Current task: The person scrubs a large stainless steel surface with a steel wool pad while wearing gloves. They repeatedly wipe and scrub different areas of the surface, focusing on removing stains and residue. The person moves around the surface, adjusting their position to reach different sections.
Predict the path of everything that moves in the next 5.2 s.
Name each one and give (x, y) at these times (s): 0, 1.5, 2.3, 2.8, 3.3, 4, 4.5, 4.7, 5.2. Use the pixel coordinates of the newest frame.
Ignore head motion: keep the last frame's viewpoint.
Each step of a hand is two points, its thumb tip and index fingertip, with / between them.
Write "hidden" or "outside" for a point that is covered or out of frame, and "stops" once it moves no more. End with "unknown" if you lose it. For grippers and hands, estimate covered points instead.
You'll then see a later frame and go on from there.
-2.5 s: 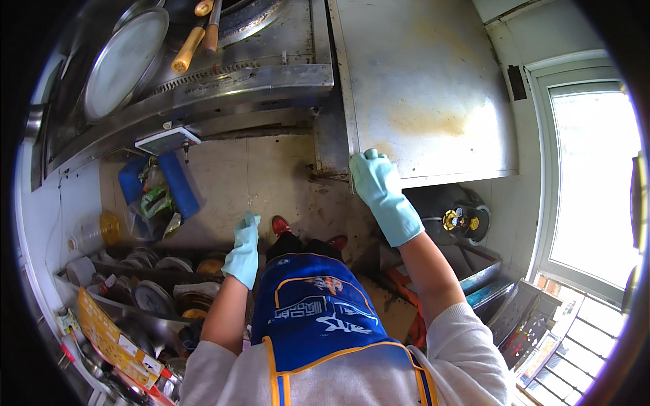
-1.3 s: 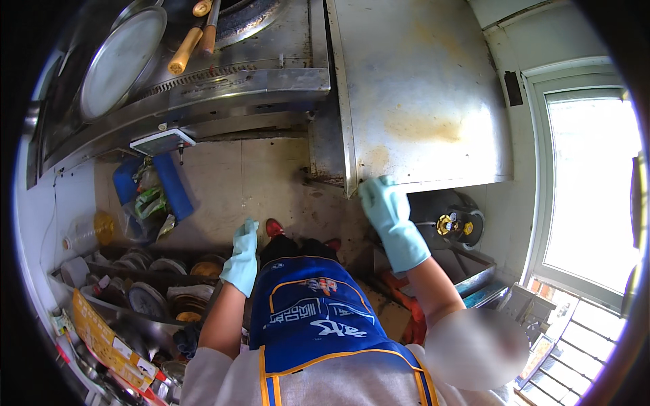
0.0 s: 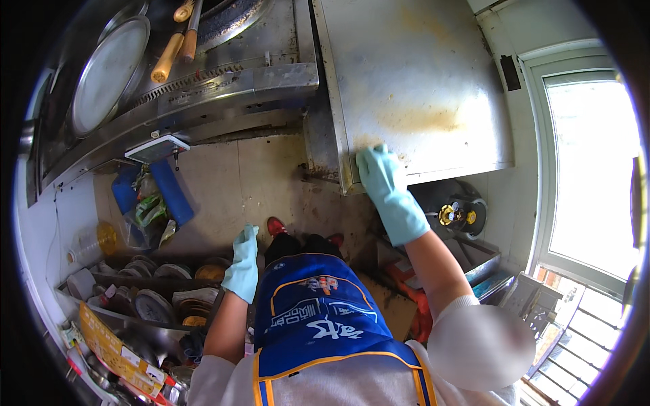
steel wool pad: (360, 158) hidden hidden hidden hidden (447, 154) (466, 151) (461, 150) (450, 147)
left hand: (248, 223)/(253, 227) (325, 98)/(319, 130) (311, 103)/(303, 133) (273, 143)/(279, 114) (263, 148)/(269, 117) (297, 99)/(273, 117) (298, 98)/(272, 113) (300, 98)/(273, 114) (295, 102)/(272, 118)
right hand: (360, 160)/(363, 161) (418, 171)/(419, 176) (422, 179)/(422, 179) (391, 185)/(389, 181) (423, 165)/(426, 171) (454, 152)/(454, 160) (468, 148)/(467, 157) (433, 153)/(436, 160) (447, 154)/(449, 153)

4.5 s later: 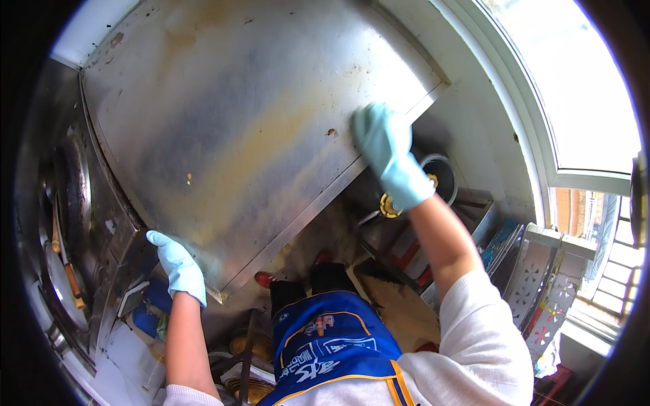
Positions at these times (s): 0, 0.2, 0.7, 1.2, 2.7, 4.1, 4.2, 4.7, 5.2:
steel wool pad: (355, 126) (349, 128) (334, 134) (336, 128) (284, 173) hidden hidden hidden hidden
left hand: (152, 228)/(159, 239) (152, 230)/(159, 239) (156, 230)/(163, 240) (158, 230)/(167, 238) (164, 227)/(182, 225) (140, 144)/(130, 140) (127, 128)/(121, 126) (109, 92)/(105, 90) (103, 72)/(101, 73)
right hand: (354, 122)/(364, 130) (304, 172)/(318, 173) (334, 147)/(338, 143) (354, 143)/(352, 135) (277, 167)/(291, 173) (236, 210)/(229, 191) (242, 190)/(246, 170) (252, 171)/(271, 154) (258, 178)/(273, 160)

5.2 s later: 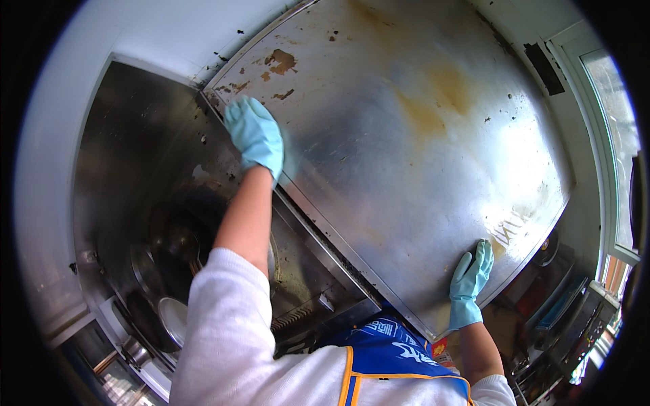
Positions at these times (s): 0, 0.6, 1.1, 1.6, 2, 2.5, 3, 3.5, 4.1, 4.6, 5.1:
left hand: (257, 102)/(244, 98) (357, 98)/(351, 99) (365, 133)/(366, 126) (362, 99)/(359, 84) (226, 78)/(219, 72) (259, 103)/(256, 89) (225, 68)/(224, 60) (230, 75)/(225, 67) (267, 97)/(267, 83) (352, 76)/(355, 68) (316, 53)/(317, 43)

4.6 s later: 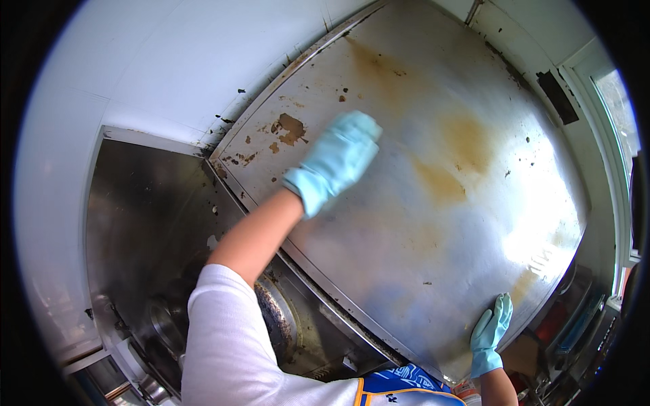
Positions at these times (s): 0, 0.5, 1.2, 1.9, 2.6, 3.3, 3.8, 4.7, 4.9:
steel wool pad: hidden hidden (477, 291) (499, 151) (305, 190) (259, 175) (228, 166) (272, 159) (269, 159)
left hand: (366, 140)/(368, 129) (325, 112)/(325, 100) (449, 274)/(446, 256) (352, 241)/(343, 211) (357, 243)/(352, 218) (366, 242)/(360, 217) stops
right hand: (490, 312)/(500, 298) (487, 312)/(497, 297) (493, 301)/(500, 287) (498, 145)/(504, 147) (301, 197)/(308, 187) (241, 174)/(249, 165) (229, 162)/(223, 158) (242, 128)/(248, 124) (257, 152)/(270, 132)

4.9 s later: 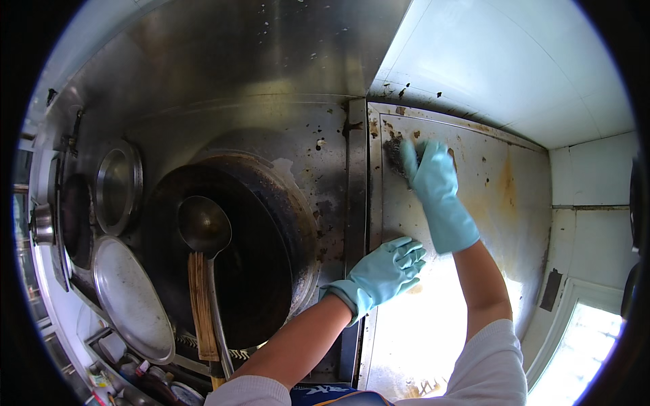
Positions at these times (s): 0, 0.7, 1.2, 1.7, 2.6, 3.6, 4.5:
steel wool pad: (398, 156) (377, 155) (374, 146) (355, 120) hidden (396, 179) (368, 197)
left hand: (412, 280)/(418, 261) (414, 281)/(421, 259) (414, 280)/(419, 260) (414, 280)/(422, 260) (417, 280)/(425, 260) (417, 272)/(422, 254) (391, 347)/(406, 326)
right hand: (405, 145)/(422, 142) (368, 154)/(383, 161) (369, 154)/(383, 163) (344, 126)/(362, 128) (339, 123)/(345, 123) (395, 182)/(401, 188) (363, 217)/(369, 199)

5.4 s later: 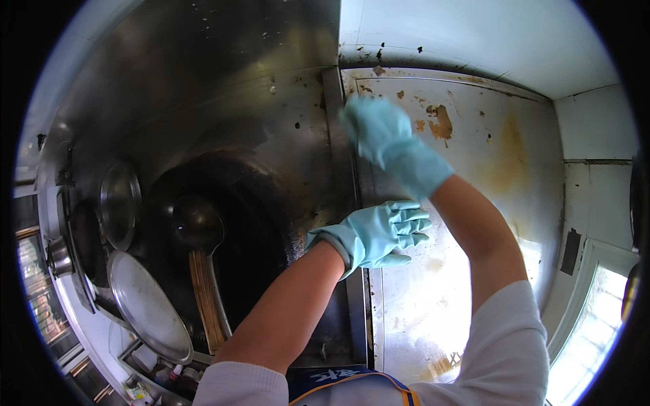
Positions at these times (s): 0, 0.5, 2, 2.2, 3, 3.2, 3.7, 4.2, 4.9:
steel wool pad: hidden hidden (448, 105) hidden hidden hidden hidden hidden (465, 119)
left hand: (403, 262)/(423, 237) (404, 260)/(421, 236) (398, 201)/(422, 214) (391, 253)/(413, 230) (400, 257)/(421, 228) (399, 260)/(418, 233) (402, 261)/(421, 233) (402, 259)/(422, 229) (393, 255)/(410, 230)
right hand: (347, 118)/(358, 118) (368, 93)/(378, 95) (456, 89)/(456, 95) (397, 131)/(404, 129) (351, 121)/(354, 128) (381, 127)/(383, 134) (359, 148)/(363, 152) (343, 145)/(348, 144) (476, 105)/(477, 113)

